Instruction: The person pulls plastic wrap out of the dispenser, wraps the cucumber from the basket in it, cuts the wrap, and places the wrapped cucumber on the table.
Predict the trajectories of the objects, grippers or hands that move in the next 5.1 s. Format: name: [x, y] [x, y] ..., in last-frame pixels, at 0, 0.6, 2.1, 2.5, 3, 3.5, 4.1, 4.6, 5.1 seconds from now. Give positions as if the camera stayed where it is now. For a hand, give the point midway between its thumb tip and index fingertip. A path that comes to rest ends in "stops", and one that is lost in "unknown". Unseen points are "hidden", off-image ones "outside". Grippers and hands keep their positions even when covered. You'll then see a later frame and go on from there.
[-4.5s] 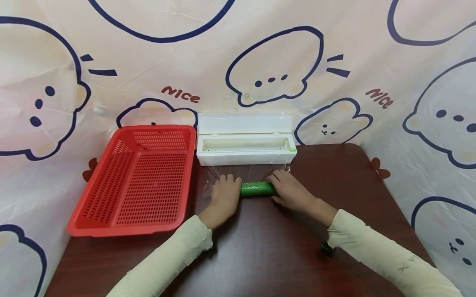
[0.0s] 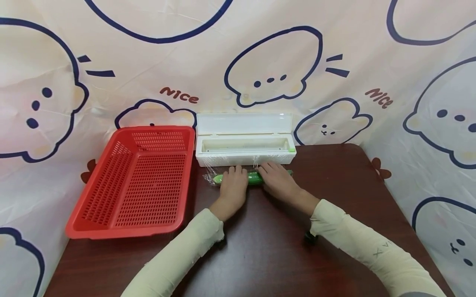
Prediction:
left hand: [237, 179] [240, 176] [240, 173] [241, 174] [241, 173] [241, 174] [241, 175] [243, 176] [247, 177]

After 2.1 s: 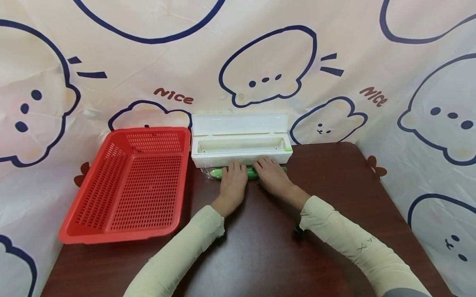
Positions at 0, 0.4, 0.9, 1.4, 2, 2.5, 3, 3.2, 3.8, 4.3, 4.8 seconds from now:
green cucumber: [250, 173] [250, 174] [250, 173] [250, 174] [250, 174] [251, 176] [252, 177] [252, 177] [251, 177] [275, 178] [275, 178]
clear plastic wrap sheet: [249, 167] [249, 167] [250, 168] [249, 167] [249, 167] [251, 167] [251, 166] [251, 166] [251, 166] [280, 169] [280, 169]
left hand: [237, 173] [237, 174] [238, 173] [237, 175] [238, 176] [240, 177] [243, 177] [243, 178] [244, 178] [262, 160] [287, 148]
right hand: [251, 172] [251, 173] [250, 174] [250, 175] [249, 176] [249, 177] [250, 178] [250, 178] [250, 177] [281, 158] [284, 149]

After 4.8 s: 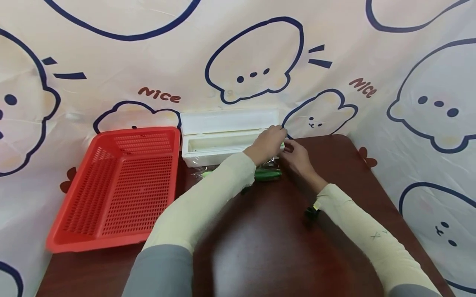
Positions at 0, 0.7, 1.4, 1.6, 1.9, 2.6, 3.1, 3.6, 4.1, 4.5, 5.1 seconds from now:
left hand: [278, 144] [278, 142] [280, 143] [281, 142] [280, 142] [279, 142] [280, 144] [277, 142] [253, 143] [219, 145] [185, 152]

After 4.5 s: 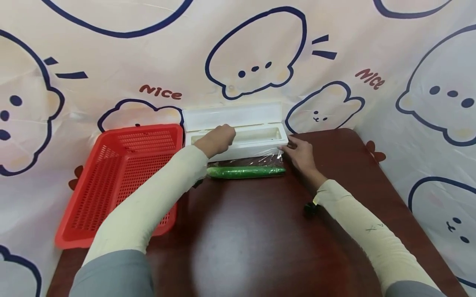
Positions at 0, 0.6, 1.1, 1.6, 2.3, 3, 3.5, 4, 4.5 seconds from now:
left hand: [222, 142] [188, 149] [191, 148] [203, 150] [202, 152] [203, 151] [241, 149] [221, 152] [203, 156]
right hand: [278, 140] [277, 141] [278, 141] [276, 144] [272, 144] [271, 151] [270, 153] stops

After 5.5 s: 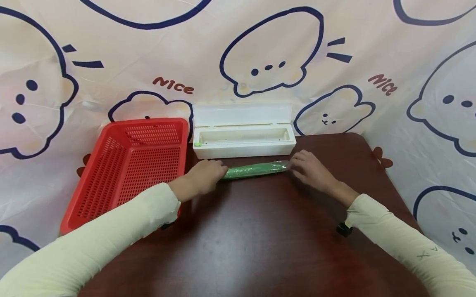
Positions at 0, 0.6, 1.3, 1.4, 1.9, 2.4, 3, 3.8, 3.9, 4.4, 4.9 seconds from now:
green cucumber: [250, 171] [249, 172] [250, 170] [250, 169] [250, 169] [251, 168] [255, 165] [246, 162] [244, 163] [240, 170] [241, 165]
left hand: [214, 178] [214, 191] [231, 165] [231, 165] [233, 170] [232, 170] [235, 161] [227, 161] [225, 163] [227, 172] [226, 167]
right hand: [285, 171] [276, 176] [269, 163] [265, 163] [257, 167] [260, 167] [265, 169] [267, 166] [267, 162] [272, 159] [270, 163]

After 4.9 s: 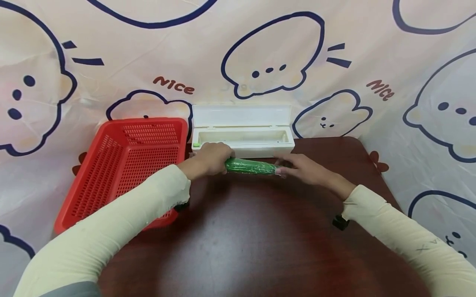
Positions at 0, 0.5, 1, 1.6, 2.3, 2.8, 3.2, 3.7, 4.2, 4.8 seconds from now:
green cucumber: [240, 166] [242, 163] [248, 163] [247, 160] [257, 165] [260, 164] [258, 156] [258, 156] [262, 163] [263, 160]
clear plastic wrap sheet: [244, 167] [246, 164] [251, 163] [249, 160] [259, 166] [261, 164] [260, 156] [260, 156] [263, 163] [264, 160]
left hand: [225, 168] [227, 167] [236, 170] [228, 164] [228, 152] [233, 153] [243, 147] [240, 156] [234, 158] [241, 164]
right hand: [269, 165] [273, 165] [264, 162] [271, 158] [270, 176] [273, 174] [273, 158] [273, 158] [274, 167] [277, 165]

